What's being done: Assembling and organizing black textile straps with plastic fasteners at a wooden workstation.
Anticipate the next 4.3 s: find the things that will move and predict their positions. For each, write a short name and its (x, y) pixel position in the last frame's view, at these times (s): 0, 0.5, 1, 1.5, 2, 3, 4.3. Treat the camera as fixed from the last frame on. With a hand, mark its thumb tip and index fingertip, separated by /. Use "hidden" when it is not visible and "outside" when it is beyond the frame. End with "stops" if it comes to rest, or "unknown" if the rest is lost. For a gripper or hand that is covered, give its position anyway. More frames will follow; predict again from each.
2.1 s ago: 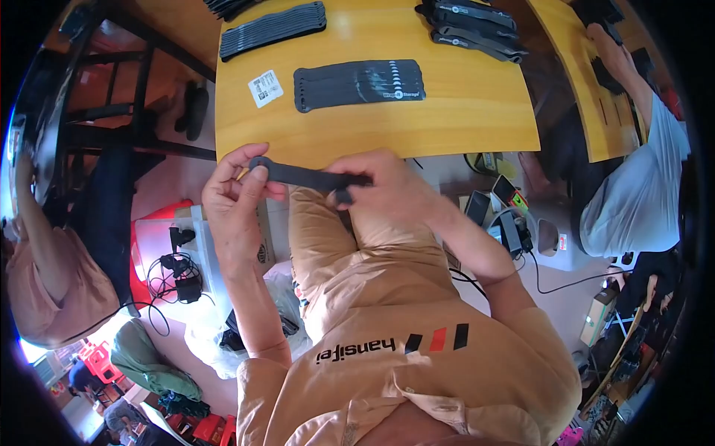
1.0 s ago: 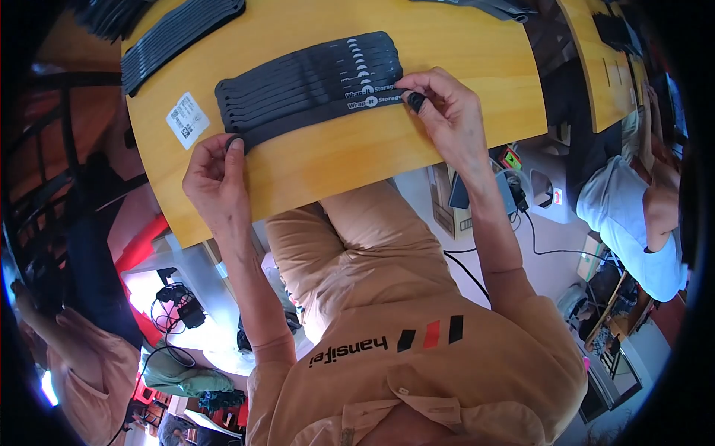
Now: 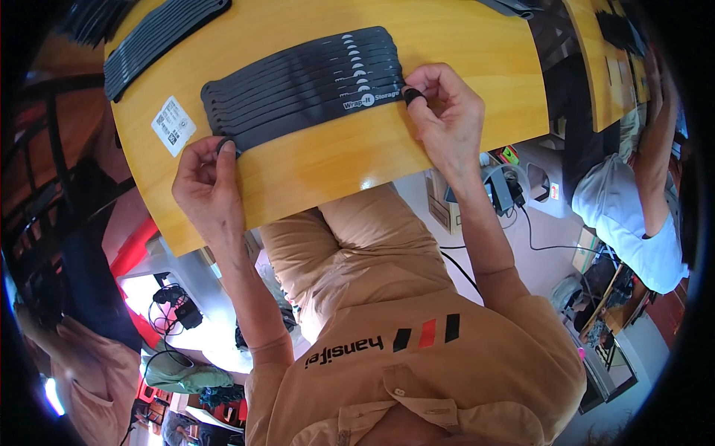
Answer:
left hand: (228, 146)/(223, 142) (227, 144)/(224, 144) (225, 143)/(224, 144) (225, 144)/(224, 146) (226, 140)/(222, 141) (312, 101)/(254, 60) (253, 96)/(189, 82)
right hand: (412, 97)/(409, 82) (411, 98)/(409, 84) (408, 98)/(409, 82) (408, 98)/(410, 84) (405, 94)/(409, 82) (383, 75)/(373, 35) (439, 54)/(437, 21)

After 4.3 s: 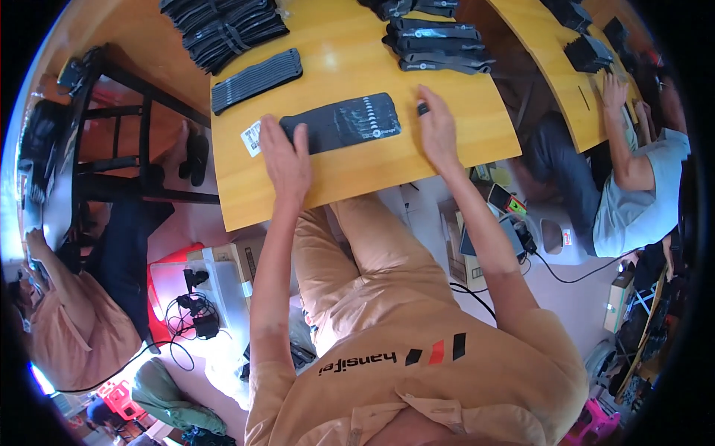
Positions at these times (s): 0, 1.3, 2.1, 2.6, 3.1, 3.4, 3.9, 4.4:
flat sheet of overlapping black straps: (338, 124) (356, 119) (291, 190) (334, 227) (346, 231) (349, 228) (298, 239) (330, 211)
left hand: (311, 130)/(273, 115) (327, 95)/(318, 117) (226, 218)/(244, 234) (275, 230)/(294, 234) (298, 243)/(306, 244) (303, 244)/(313, 238) (266, 277)/(274, 260) (270, 267)/(274, 239)
right hand: (425, 109)/(422, 88) (430, 108)/(421, 103) (425, 102)/(409, 100) (365, 152)/(361, 176) (387, 150)/(382, 169) (392, 145)/(385, 164) (337, 291)/(297, 272) (373, 204)/(368, 179)

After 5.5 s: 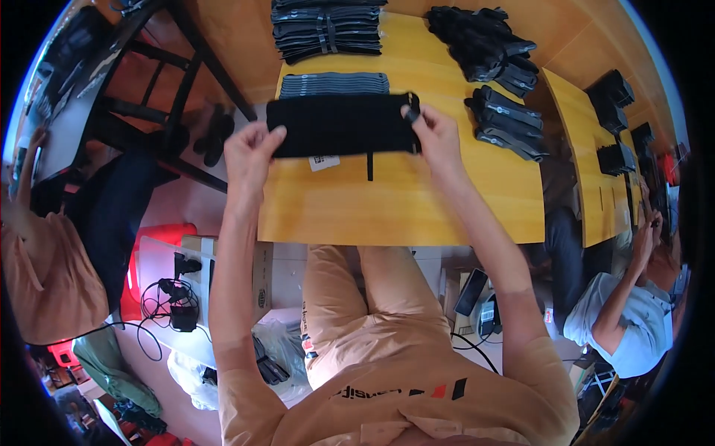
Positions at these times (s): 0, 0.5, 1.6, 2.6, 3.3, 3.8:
flat sheet of overlapping black straps: (342, 125) (336, 81) (339, 87) stops
left hand: (283, 128)/(275, 139) (288, 80)/(277, 81) (291, 70)/(280, 61) (342, 95)/(342, 70) (353, 119)/(355, 102) (483, 141)/(492, 115)
right hand: (403, 109)/(412, 130) (380, 69)/(389, 76) (389, 73)/(396, 58) (362, 101)/(362, 74) (537, 163)/(540, 149) (518, 156)/(525, 139)

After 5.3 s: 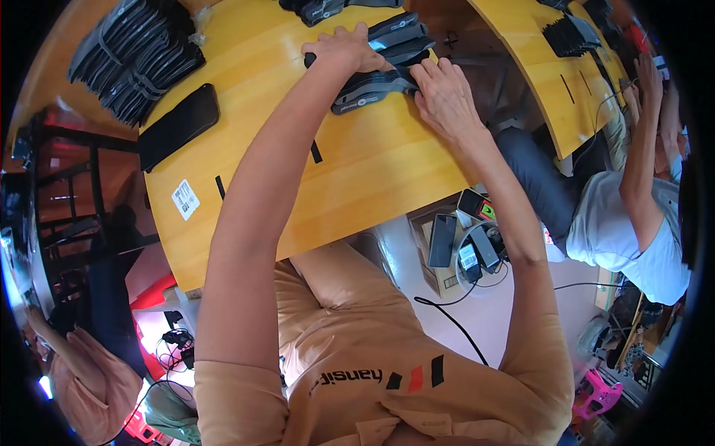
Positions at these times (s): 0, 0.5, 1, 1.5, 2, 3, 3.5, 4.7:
slim stack of black and gray straps: (377, 89) (387, 113) (399, 131) (401, 149) (482, 151) (367, 209) (320, 265) (304, 311)
thick pile of black and gray straps: (382, 45) (379, 37) (385, 47) (383, 49) (357, 50) (358, 74) stops
left hand: (390, 70)/(358, 33) (387, 63)/(349, 33) (402, 72)/(359, 40) (395, 76)/(360, 48) (371, 70)/(326, 47) (376, 207)/(384, 203) (336, 287)/(320, 270) (315, 320)/(315, 303)
right hand: (422, 90)/(418, 79) (427, 153)/(429, 141) (439, 175)/(446, 155) (426, 190)/(445, 179) (485, 153)/(471, 157) (377, 256)/(377, 230) (349, 300)/(350, 293) (338, 350)/(337, 334)

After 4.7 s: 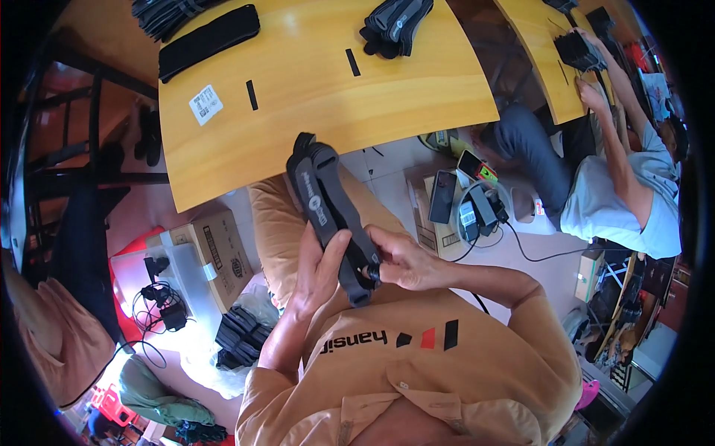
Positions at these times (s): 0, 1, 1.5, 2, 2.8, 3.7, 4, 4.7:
slim stack of black and gray straps: (332, 217) (262, 255) (266, 118) outside outside (412, 127) (403, 176) (393, 208)
loose gray logo strap: hidden (437, 96) (438, 78) stops
thick pile of black and gray straps: (397, 21) (397, 21) (397, 21) (395, 25) (396, 44) (412, 23) stops
left hand: (343, 231)/(341, 215) (267, 284)/(268, 257) (286, 151)/(281, 130) outside outside (400, 146)/(393, 110) (400, 196)/(394, 152) (397, 222)/(388, 193)
right hand: (366, 268)/(361, 254) (483, 108)/(462, 87) (482, 44)/(469, 26) outside (410, 11)/(409, 9) (431, 152)/(412, 90) (432, 191)/(419, 151) (412, 216)/(405, 191)

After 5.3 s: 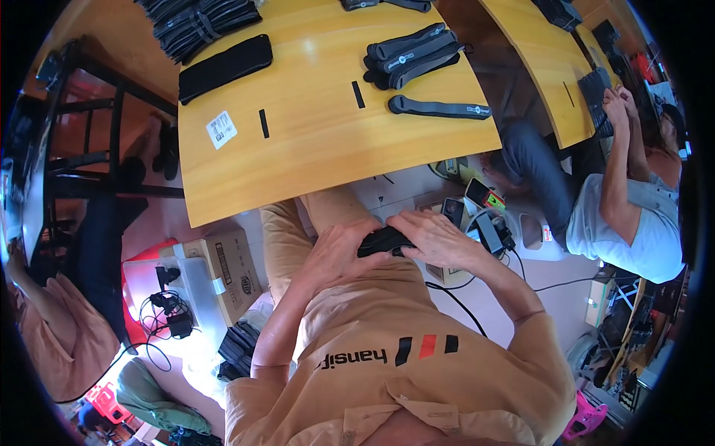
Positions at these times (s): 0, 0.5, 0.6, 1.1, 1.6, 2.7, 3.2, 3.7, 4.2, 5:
slim stack of black and gray straps: (383, 242) (384, 242) (385, 242) (440, 178) (462, 136) (426, 148) stops
thick pile of black and gray straps: (412, 56) (412, 56) (412, 56) (412, 56) (419, 53) (389, 40) (404, 81) (324, 172) (325, 184) (305, 165)
right hand: (405, 249)/(395, 226) (406, 252)/(395, 228) (402, 253)/(398, 230) (444, 195)/(440, 164) (453, 158)/(445, 126) (445, 146)/(449, 112) (412, 111)/(427, 72) (335, 232)/(346, 155) (362, 229)/(345, 180) (415, 213)/(402, 151)

